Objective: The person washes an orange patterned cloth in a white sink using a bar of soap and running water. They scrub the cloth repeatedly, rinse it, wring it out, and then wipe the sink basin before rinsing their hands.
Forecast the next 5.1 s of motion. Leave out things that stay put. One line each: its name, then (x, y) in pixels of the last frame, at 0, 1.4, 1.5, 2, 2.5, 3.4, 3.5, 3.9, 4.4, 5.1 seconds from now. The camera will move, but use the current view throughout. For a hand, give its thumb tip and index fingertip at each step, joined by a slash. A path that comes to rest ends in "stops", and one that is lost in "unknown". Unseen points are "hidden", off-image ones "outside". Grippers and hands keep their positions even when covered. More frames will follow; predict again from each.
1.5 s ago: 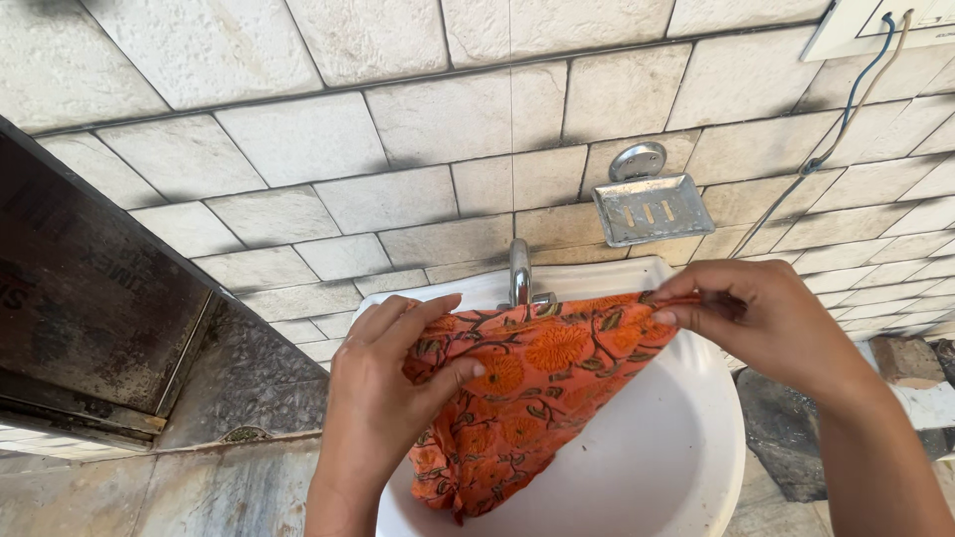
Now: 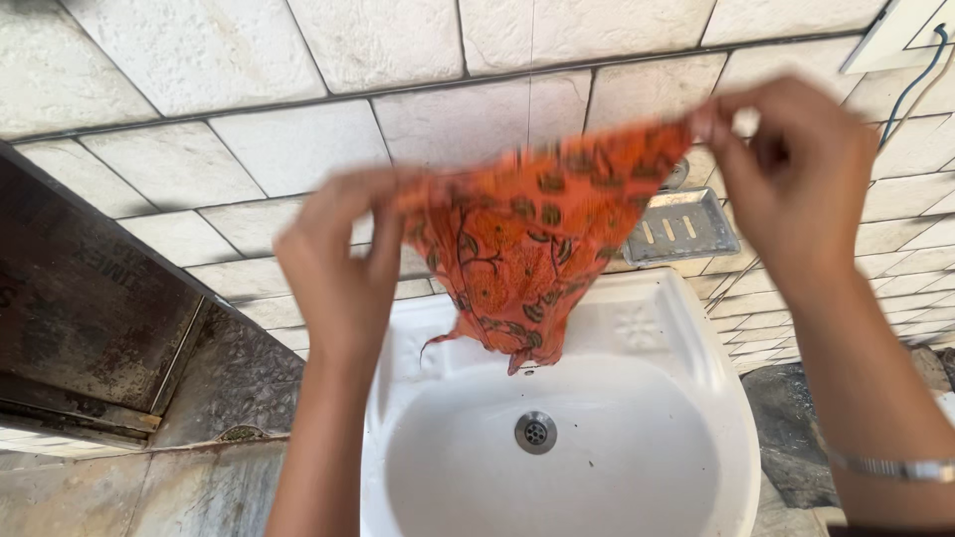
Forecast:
orange patterned cloth: (525, 239) (527, 347) (525, 360) (541, 358) (554, 231) (544, 374) (550, 381) (550, 434) (548, 440) (546, 423)
left hand: (395, 192)/(413, 179) (515, 309)/(491, 302) (514, 306)/(489, 290) (460, 364)/(435, 348) (432, 175)/(443, 164) (492, 407)/(496, 368) (523, 392)/(522, 342) (522, 398)/(520, 383) (526, 473)/(514, 435) (551, 459)/(518, 351)
right hand: (708, 125)/(716, 132) (595, 337)/(608, 319) (612, 328)/(632, 312) (688, 308)/(682, 297) (687, 126)/(688, 117) (604, 404)/(599, 382) (570, 388)/(575, 346) (587, 406)/(590, 395) (579, 456)/(592, 422) (550, 413)/(562, 406)

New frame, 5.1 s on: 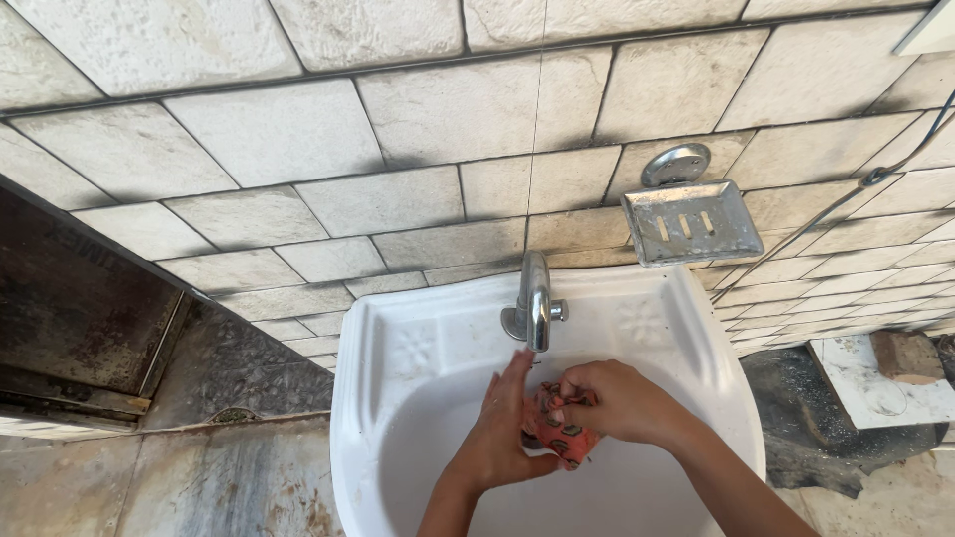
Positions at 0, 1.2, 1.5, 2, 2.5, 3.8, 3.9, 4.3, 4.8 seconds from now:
orange patterned cloth: (557, 428) (576, 438) (544, 411) (626, 444) (582, 431) (556, 463) (556, 458) (554, 445) (570, 428)
left hand: (562, 466)/(527, 351) (568, 407)/(583, 375) (484, 391)/(498, 375) (601, 427)/(597, 418) (511, 441)/(502, 437) (520, 493)/(550, 455) (521, 488)/(565, 469) (548, 449)/(539, 414) (576, 439)/(557, 409)
right hand: (561, 418)/(574, 410) (580, 438)/(573, 391) (604, 417)/(589, 399) (619, 410)/(586, 386) (648, 383)/(633, 369) (598, 466)/(585, 449) (596, 454)/(584, 436) (582, 445)/(576, 423) (568, 478)/(575, 387)

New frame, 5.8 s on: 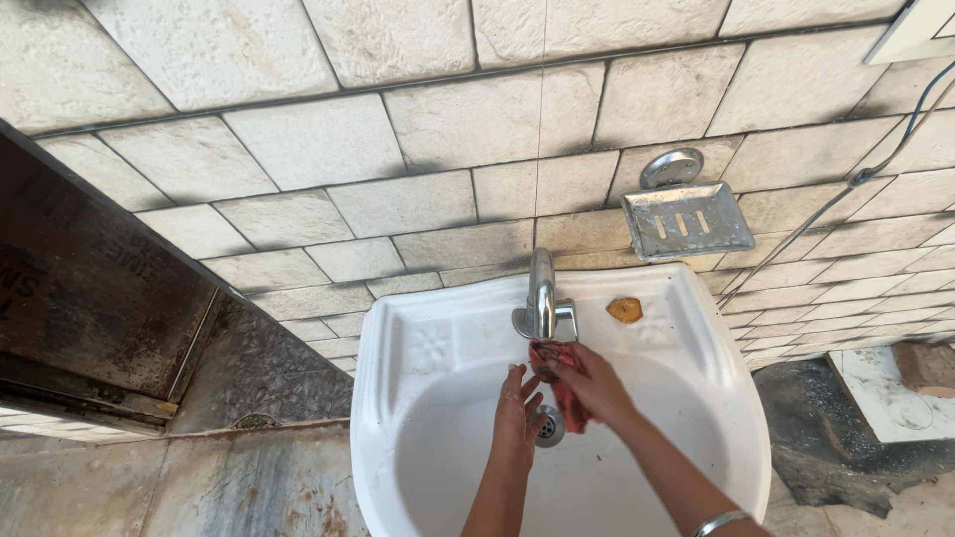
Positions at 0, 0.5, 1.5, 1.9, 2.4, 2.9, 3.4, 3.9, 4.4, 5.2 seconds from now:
orange patterned cloth: (561, 380) (587, 384) (539, 445) (517, 444) (464, 476) (493, 464) (535, 399) (567, 404) (550, 394) (563, 417)
orange soap bar: (625, 309) (625, 309) (638, 371) (575, 410) (503, 456) (543, 454) hidden hidden hidden hidden
left hand: (513, 368)/(525, 369) (567, 354)/(587, 355) (511, 421)/(544, 425) (490, 425)/(517, 419) (438, 461)/(450, 446) (463, 447)/(485, 438) (520, 422)/(552, 401) (575, 403)/(536, 362) (515, 410)/(544, 375) (553, 378)/(535, 354)
right hand: (553, 361)/(550, 352) (598, 323)/(587, 315) (618, 347)/(611, 318) (612, 389)/(602, 377) (512, 478)/(502, 439) (541, 476)/(545, 454) (531, 452)/(529, 402) (584, 400)/(557, 377) (539, 453)/(510, 427) (581, 410)/(554, 371)

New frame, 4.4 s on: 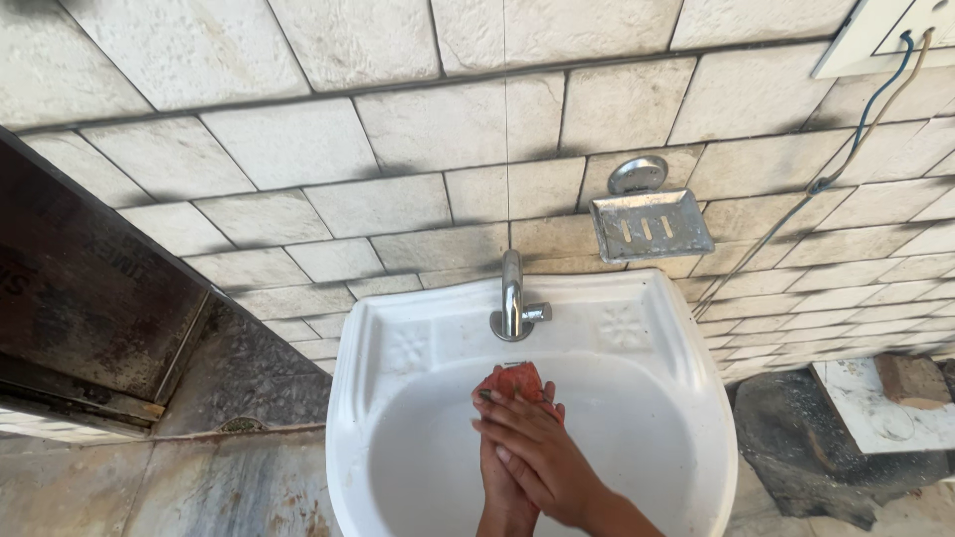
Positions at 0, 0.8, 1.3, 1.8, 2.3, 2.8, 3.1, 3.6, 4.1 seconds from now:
orange patterned cloth: (515, 391) (528, 414) (525, 425) (517, 421) (510, 429) (507, 446) (520, 445) (555, 404) (619, 335)
orange soap bar: hidden hidden hidden hidden (587, 408) (617, 368) (627, 322) (646, 231) (646, 231)
left hand: (482, 407)/(513, 373) (519, 375)/(505, 352) (487, 380)/(519, 351) (487, 385)/(503, 354) (472, 389)/(482, 365) (482, 405)/(502, 396) (491, 404)/(522, 397) (512, 367)/(564, 380) (445, 406)/(424, 353)
right hand: (499, 447)/(473, 422) (542, 405)/(519, 368) (514, 399)/(491, 373) (525, 396)/(516, 373) (587, 383)/(563, 385) (615, 365)/(613, 345) (653, 233)/(639, 203) (548, 396)/(544, 359) (592, 348)/(600, 307)

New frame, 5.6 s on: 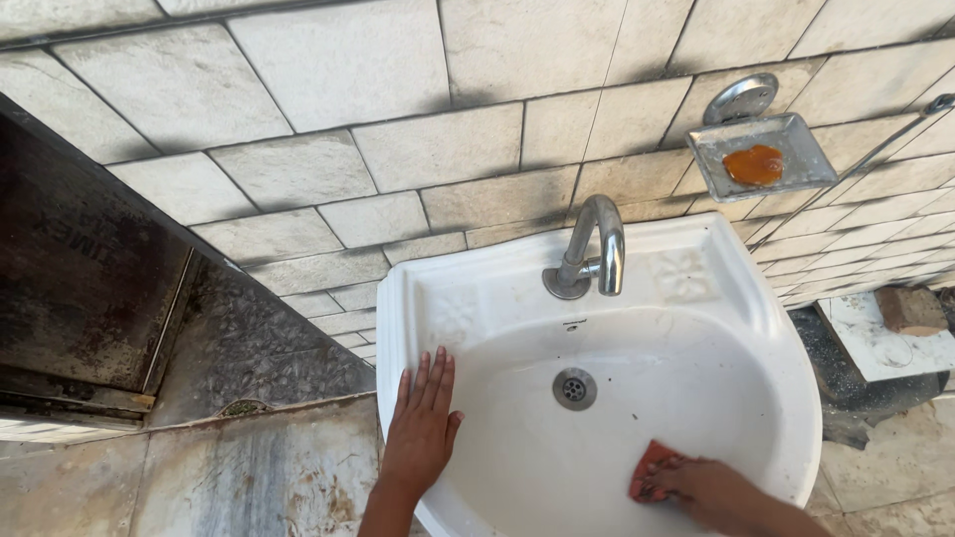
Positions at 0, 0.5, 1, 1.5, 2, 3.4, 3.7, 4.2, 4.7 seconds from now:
orange patterned cloth: (655, 470) (465, 519) (440, 493) (436, 465) (433, 437) (517, 290) (467, 312) (462, 312) (443, 314)
left hand: (458, 409)/(448, 358) (403, 444)/(381, 403) (419, 438)/(400, 394) (440, 451)/(409, 402) (384, 417)/(371, 382) (442, 412)/(400, 331) (461, 410)/(410, 334) (450, 387)/(401, 328) (446, 379)/(407, 330)
right hand: (677, 501)/(653, 492) outside/(454, 535) outside/(418, 504) outside/(432, 505) (434, 443)/(428, 401) (531, 315)/(519, 281) (460, 333)/(449, 299) (460, 326)/(449, 294) (462, 343)/(434, 317)

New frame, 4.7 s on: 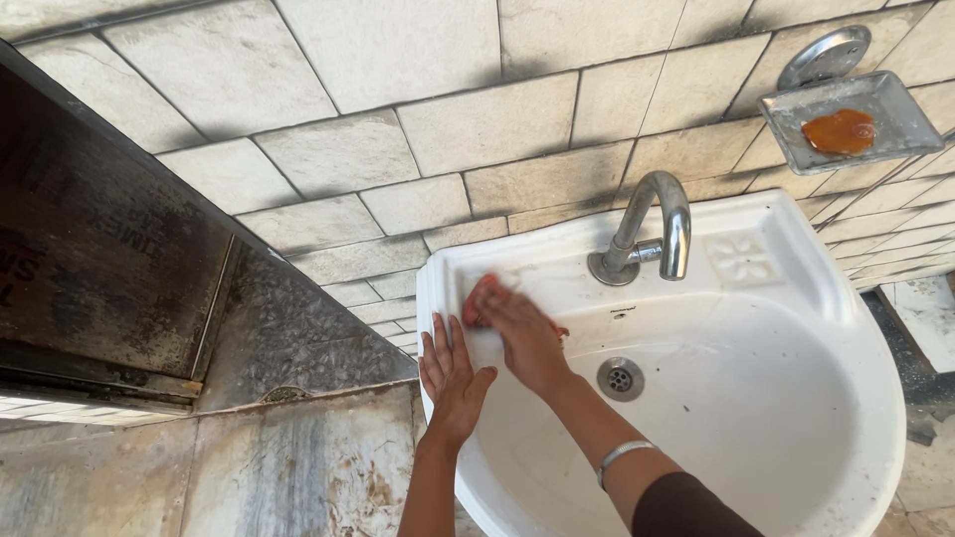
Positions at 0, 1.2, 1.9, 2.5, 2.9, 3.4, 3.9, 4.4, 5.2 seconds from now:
orange patterned cloth: (489, 304) (733, 254) (712, 254) (709, 241) (750, 250) (807, 358) (750, 520) (647, 517) (653, 511)
left hand: (493, 371)/(452, 321) (503, 386)/(452, 318) (517, 364)/(501, 309) (521, 345)/(507, 290) (521, 343)/(508, 288) (515, 362)/(513, 306) (524, 463)/(507, 413) (558, 481)/(545, 431) (601, 523)/(597, 511)
right hand: (509, 334)/(479, 307) (731, 265)/(730, 248) (722, 283)/(715, 265) (699, 282)/(698, 242) (778, 283)/(753, 247) (858, 408)/(800, 368) outside/(667, 491) (668, 534)/(635, 514) (651, 533)/(642, 527)

